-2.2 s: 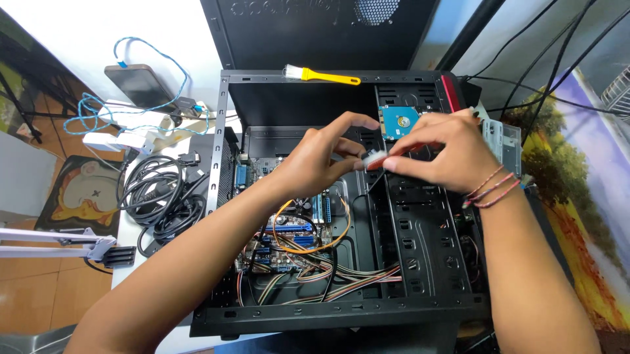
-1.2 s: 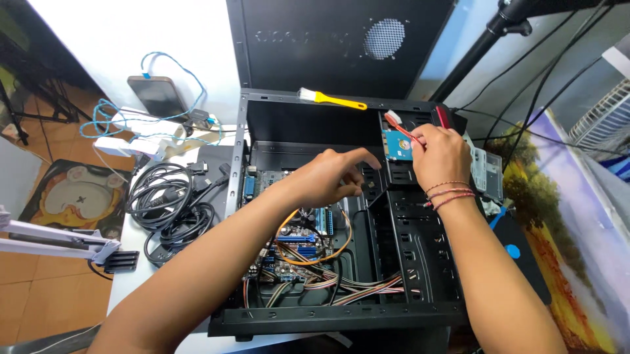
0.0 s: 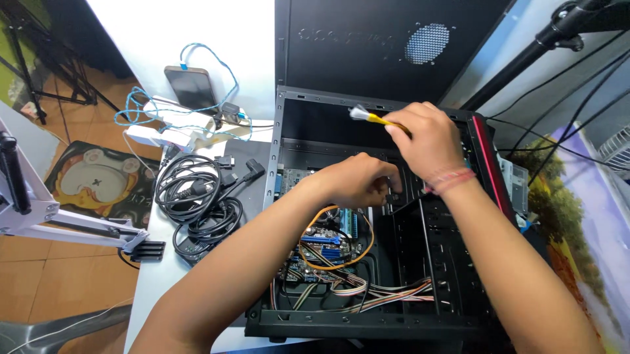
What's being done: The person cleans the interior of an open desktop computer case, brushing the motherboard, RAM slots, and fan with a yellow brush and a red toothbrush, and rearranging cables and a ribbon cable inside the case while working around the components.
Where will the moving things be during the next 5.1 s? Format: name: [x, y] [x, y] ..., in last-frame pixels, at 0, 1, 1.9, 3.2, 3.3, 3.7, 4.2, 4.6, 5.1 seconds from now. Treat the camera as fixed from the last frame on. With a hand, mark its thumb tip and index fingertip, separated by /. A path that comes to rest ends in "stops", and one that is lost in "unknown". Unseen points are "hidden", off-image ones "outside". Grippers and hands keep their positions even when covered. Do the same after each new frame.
yellow brush: [382, 121] [421, 191] [422, 191] [427, 186] stops
left hand: [378, 202]/[392, 192] [381, 198]/[389, 189] [385, 201]/[392, 188] [391, 200]/[407, 175] [390, 199]/[407, 173] [389, 197]/[406, 170] [390, 197]/[408, 169] [393, 200]/[405, 172] [393, 194]/[408, 173]
right hand: [389, 127]/[387, 121] [426, 192]/[423, 188] [425, 190]/[423, 193] [435, 183]/[433, 186] [430, 185]/[431, 188] [428, 188]/[426, 190] [432, 185]/[431, 189] [430, 188]/[430, 192] [434, 184]/[431, 186]

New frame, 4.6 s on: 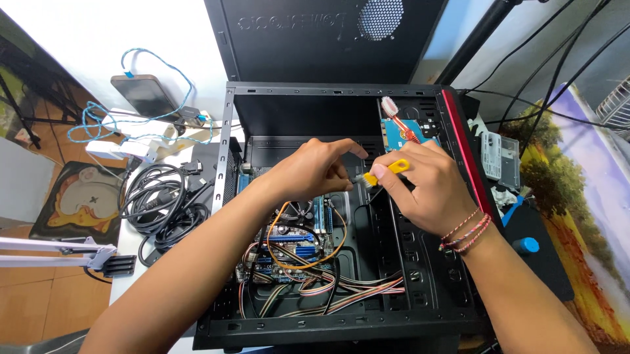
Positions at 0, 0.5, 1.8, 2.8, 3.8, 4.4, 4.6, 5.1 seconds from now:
yellow brush: [383, 172] [385, 169] [384, 168] [389, 155] [397, 154] [394, 158] [394, 157] [398, 155]
orange SATA cable: [269, 246] [269, 246] [257, 268] [270, 260] [255, 251] stops
left hand: [351, 188]/[361, 156] [351, 182]/[364, 157] [344, 165]/[362, 152] stops
right hand: [377, 171]/[380, 175] [379, 167]/[379, 169] [378, 171]/[374, 167] [385, 156]/[378, 152] [396, 148]/[388, 151] [392, 152]/[387, 155] [391, 153]/[388, 154] [395, 150]/[390, 150]

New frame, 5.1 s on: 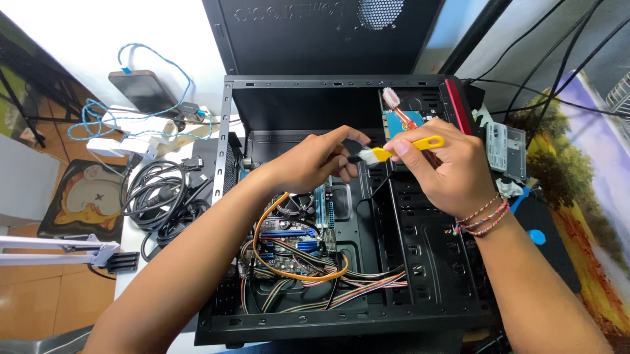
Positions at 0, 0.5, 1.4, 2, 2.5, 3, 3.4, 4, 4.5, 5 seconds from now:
red toothbrush: [408, 123] [408, 123] [408, 123] [408, 123] [408, 123] [402, 131] [405, 130] [376, 214] [352, 273] [363, 229]
yellow brush: hidden hidden hidden [423, 126] [415, 131] [449, 130] stops
orange SATA cable: [256, 243] [256, 246] [258, 245] [254, 246] [247, 249] [247, 249] [249, 247] [258, 237] [272, 230] [263, 217]
left hand: [342, 158]/[364, 141] [351, 170]/[366, 136] [350, 163]/[361, 122] [350, 164]/[359, 134] [348, 170]/[359, 143] [347, 170]/[360, 143] [349, 172]/[361, 144] [344, 140]/[352, 122] [310, 106]/[317, 91] [323, 135]/[334, 123]
right hand: [397, 143]/[392, 144] [394, 144]/[391, 142] [397, 143]/[392, 143] [427, 116]/[420, 116] [422, 143]/[422, 127] [409, 145]/[419, 141] [415, 138]/[423, 140] [355, 191]/[361, 177] [360, 267]/[357, 260] [363, 230]/[353, 222]

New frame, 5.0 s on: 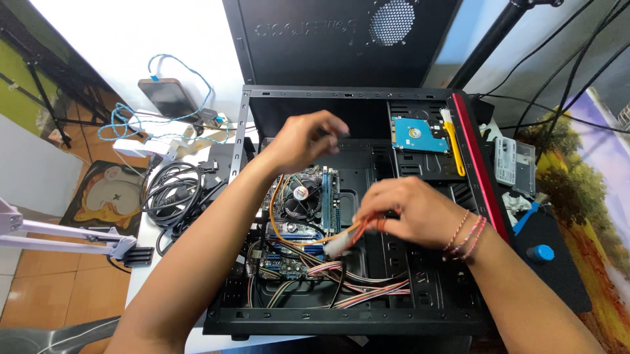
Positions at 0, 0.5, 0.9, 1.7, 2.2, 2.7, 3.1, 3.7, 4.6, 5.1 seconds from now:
red toothbrush: [364, 225] [365, 230] [359, 229] [363, 168] [363, 164] [365, 167] [358, 166] [363, 165] [364, 174] [364, 170]
orange SATA cable: [273, 216] [281, 214] [267, 222] [285, 152] stops
left hand: [332, 140]/[342, 129] [359, 182]/[357, 175] [355, 188]/[356, 184] [335, 183]/[341, 183] [334, 185]/[342, 189] [337, 185]/[339, 188] [338, 186]/[336, 188] [334, 187]/[337, 187] [334, 186]/[336, 187] [335, 183]/[330, 186]
right hand: [367, 230]/[357, 223] [356, 218]/[349, 212] [346, 224]/[340, 215] [371, 173]/[375, 169] [375, 171]/[386, 166] [377, 171]/[389, 165] [369, 173]/[379, 167] [375, 169]/[388, 161] [373, 186]/[383, 168] [372, 186]/[380, 168]

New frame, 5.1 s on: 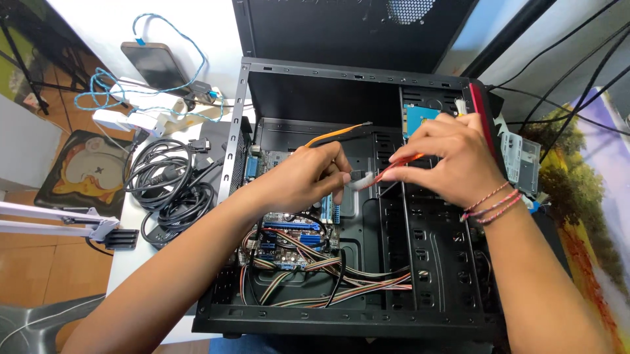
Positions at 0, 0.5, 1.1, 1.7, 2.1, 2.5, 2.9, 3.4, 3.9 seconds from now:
red toothbrush: [391, 167] [391, 165] [390, 165] [397, 159] [393, 169] [395, 162] [396, 166] [395, 166] [401, 158]
right hand: [387, 182]/[398, 162] [384, 181]/[397, 165] [387, 176]/[401, 162] [395, 171]/[411, 158] [382, 185]/[396, 170] [389, 176]/[403, 162] [382, 182]/[396, 168] [385, 180]/[401, 166] [395, 170]/[410, 158]

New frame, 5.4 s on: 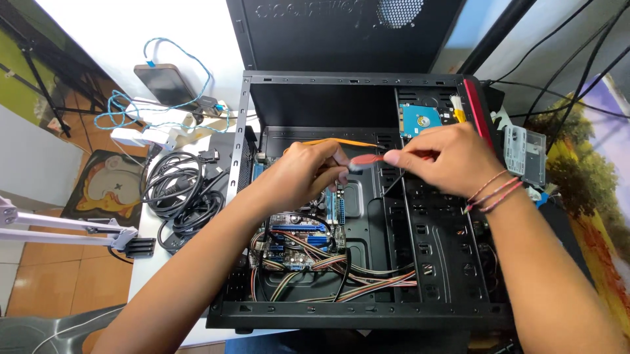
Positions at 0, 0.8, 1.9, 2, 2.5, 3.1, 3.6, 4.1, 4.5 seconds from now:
red toothbrush: [392, 156] [387, 160] [392, 157] [391, 161] [398, 157] [433, 114] [434, 118] [434, 130] [434, 130]
left hand: [343, 171]/[341, 166] [341, 167]/[341, 163] [347, 174]/[341, 166] [348, 176]/[338, 169] [344, 173]/[342, 162] [351, 181]/[346, 168] [353, 188]/[353, 171] [354, 189]/[356, 176] [353, 189]/[357, 174]
right hand: [390, 160]/[404, 159] [385, 167]/[398, 157] [389, 167]/[403, 156] [383, 173]/[398, 159] [398, 161]/[412, 155] [438, 121]/[442, 121] [432, 125]/[443, 128] [455, 137]/[471, 138] [455, 139]/[464, 134]

